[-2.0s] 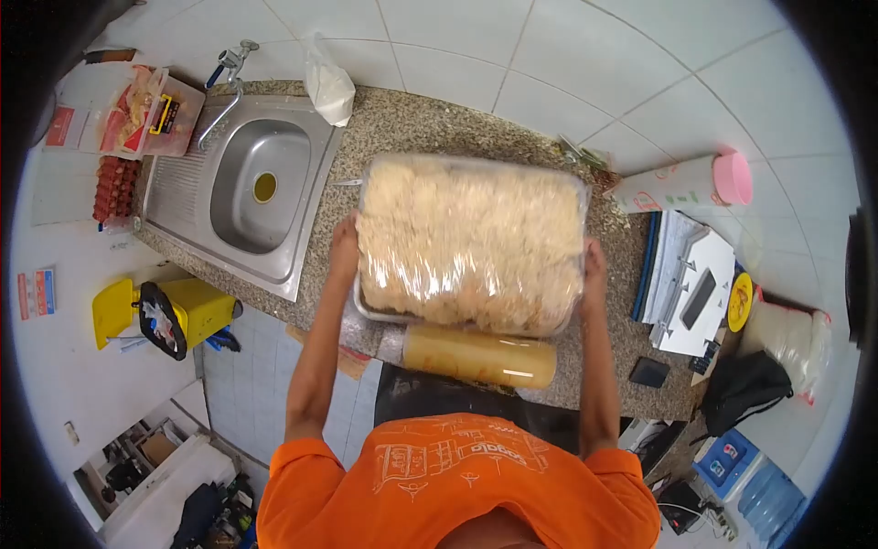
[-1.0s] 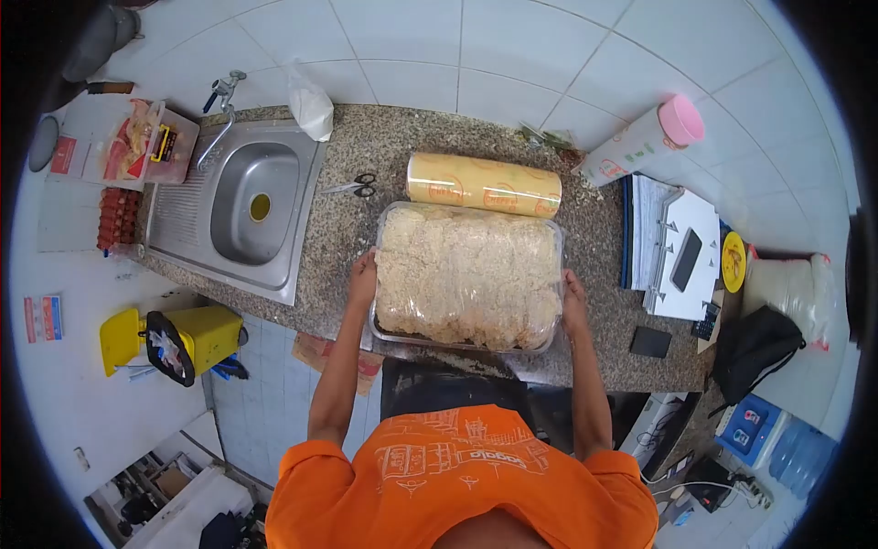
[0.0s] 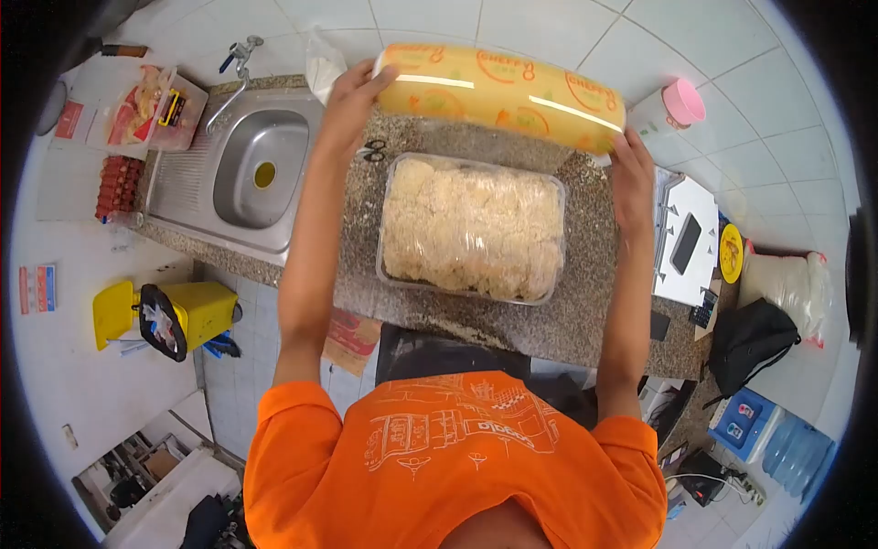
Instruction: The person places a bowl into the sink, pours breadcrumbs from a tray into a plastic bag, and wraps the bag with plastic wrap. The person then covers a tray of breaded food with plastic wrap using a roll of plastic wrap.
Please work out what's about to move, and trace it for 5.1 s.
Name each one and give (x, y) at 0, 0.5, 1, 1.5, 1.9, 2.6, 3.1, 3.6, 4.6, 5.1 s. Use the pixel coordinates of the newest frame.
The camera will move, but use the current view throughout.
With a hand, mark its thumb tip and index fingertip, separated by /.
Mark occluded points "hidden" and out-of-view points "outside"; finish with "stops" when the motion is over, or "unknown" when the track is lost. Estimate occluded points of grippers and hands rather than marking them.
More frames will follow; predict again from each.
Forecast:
metal tray of breaded food: (472, 228) (472, 228) (473, 227) (504, 104) (490, 206) (474, 253) stops
yellow roll of plastic wrap: (501, 96) (436, 325) (409, 267) (409, 267) (409, 267) (409, 267) (442, 71) (406, 362) (398, 391) (424, 394)
left hand: (393, 69)/(397, 63) (378, 310)/(381, 301) (380, 195)/(393, 198) (352, 39)/(375, 39) (321, 136)/(346, 129) (399, 146)/(399, 149) (416, 78)/(411, 85) (319, 322)/(329, 319) (356, 328)/(365, 334) (388, 431)/(407, 433)
right hand: (615, 135)/(605, 119) (512, 343)/(510, 334) (565, 231)/(556, 226) (680, 133)/(660, 114) (683, 256)/(673, 234) (564, 192)/(567, 189) (554, 114)/(546, 117) (480, 379)/(474, 360) (364, 327)/(359, 323) (374, 341)/(360, 334)

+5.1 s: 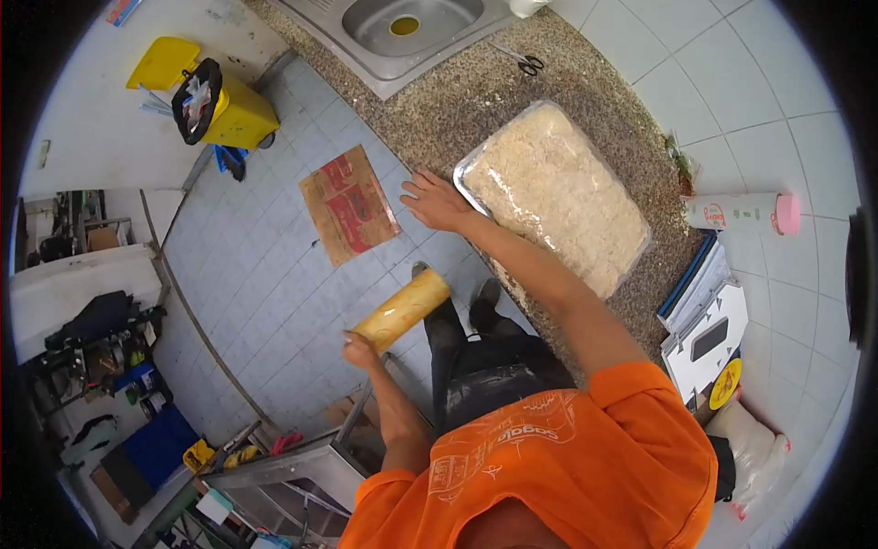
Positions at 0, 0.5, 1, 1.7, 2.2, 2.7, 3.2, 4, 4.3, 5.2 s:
metal tray of breaded food: (554, 202) (554, 202) (538, 211) (537, 203) (570, 188) (591, 184) stops
yellow roll of plastic wrap: (401, 310) (351, 392) (374, 393) (384, 401) (368, 373) (509, 324) (552, 299) (558, 302) (555, 299) (542, 287)
left hand: (343, 321)/(357, 337) (300, 376)/(306, 390) (319, 398)/(329, 403) (336, 402)/(341, 410) (322, 387)/(323, 387) (426, 288)/(443, 299) (500, 231)/(507, 249) (562, 308)/(571, 293) (547, 299)/(554, 283) (505, 289)/(502, 271)
right hand: (414, 211)/(405, 195) (464, 279)/(468, 263) (514, 97)/(520, 103) (584, 107)/(580, 108) (667, 169)/(661, 167) (678, 218)/(670, 212) (590, 346)/(601, 339) (627, 367)/(627, 367) (641, 348)/(639, 348) (636, 316)/(629, 313)

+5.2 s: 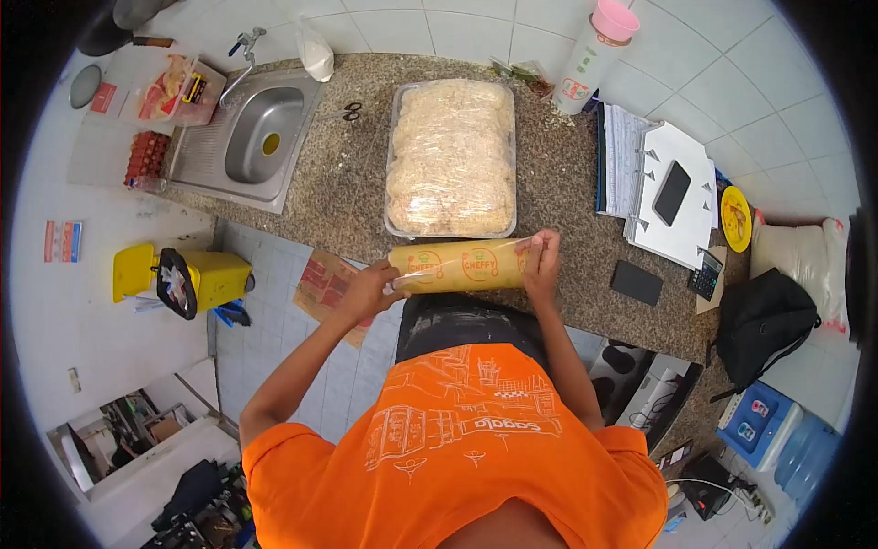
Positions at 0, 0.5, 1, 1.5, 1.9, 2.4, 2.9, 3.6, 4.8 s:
metal tray of breaded food: (451, 158) (451, 158) (451, 158) (451, 158) (451, 158) (451, 158) (451, 158) (451, 158) (404, 25)
yellow roll of plastic wrap: (462, 266) (461, 265) (461, 265) (461, 265) (461, 265) (461, 265) (467, 260) (453, 291) (456, 100)
left hand: (407, 290)/(396, 279) (387, 293)/(382, 293) (302, 207)/(298, 208) (374, 58)/(374, 60) (392, 74)/(391, 78) (391, 99)/(394, 97) (389, 236)/(392, 245) (385, 252)/(387, 270) outside
right hand: (538, 234)/(534, 235) (551, 281)/(548, 279) (628, 216)/(630, 210) (537, 43)/(540, 47) (517, 74)/(520, 75) (516, 99)/(513, 95) (548, 235)/(544, 248) (524, 265)/(519, 278) outside

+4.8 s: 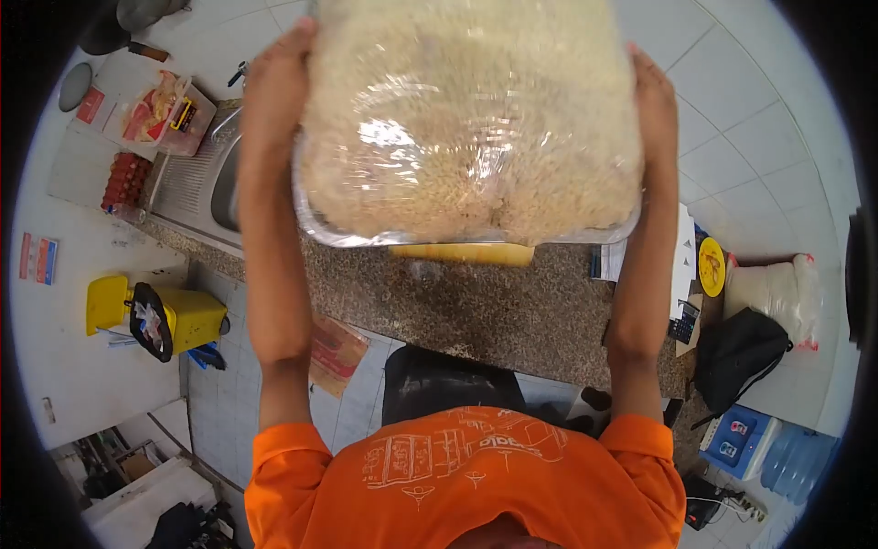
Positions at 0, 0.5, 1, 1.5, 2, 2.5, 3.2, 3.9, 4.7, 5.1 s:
metal tray of breaded food: (469, 110) (439, 282) (449, 267) (448, 247) (448, 247) (448, 247) (447, 246) (496, 103) (491, 284) (482, 237)
yellow roll of plastic wrap: (461, 254) (461, 254) (461, 254) (456, 98) (461, 86) (470, 361) stops
left hand: (313, 24)/(329, 35) (359, 292)/(367, 308) (385, 271)/(396, 281) (411, 127)/(404, 129) (402, 108)/(396, 101) (410, 362)/(407, 355) (382, 240)/(387, 244) (317, 25)/(349, 37) (434, 256)/(436, 267) (414, 191)/(408, 194)
right hand: (627, 51)/(608, 50) (519, 273)/(516, 285) (512, 255)/(515, 268) (512, 125)/(515, 130) (552, 109)/(541, 108) (535, 353)/(533, 348) (507, 227)/(503, 233) (674, 57)/(657, 52) (554, 286)/(546, 296) (554, 210)/(555, 219)

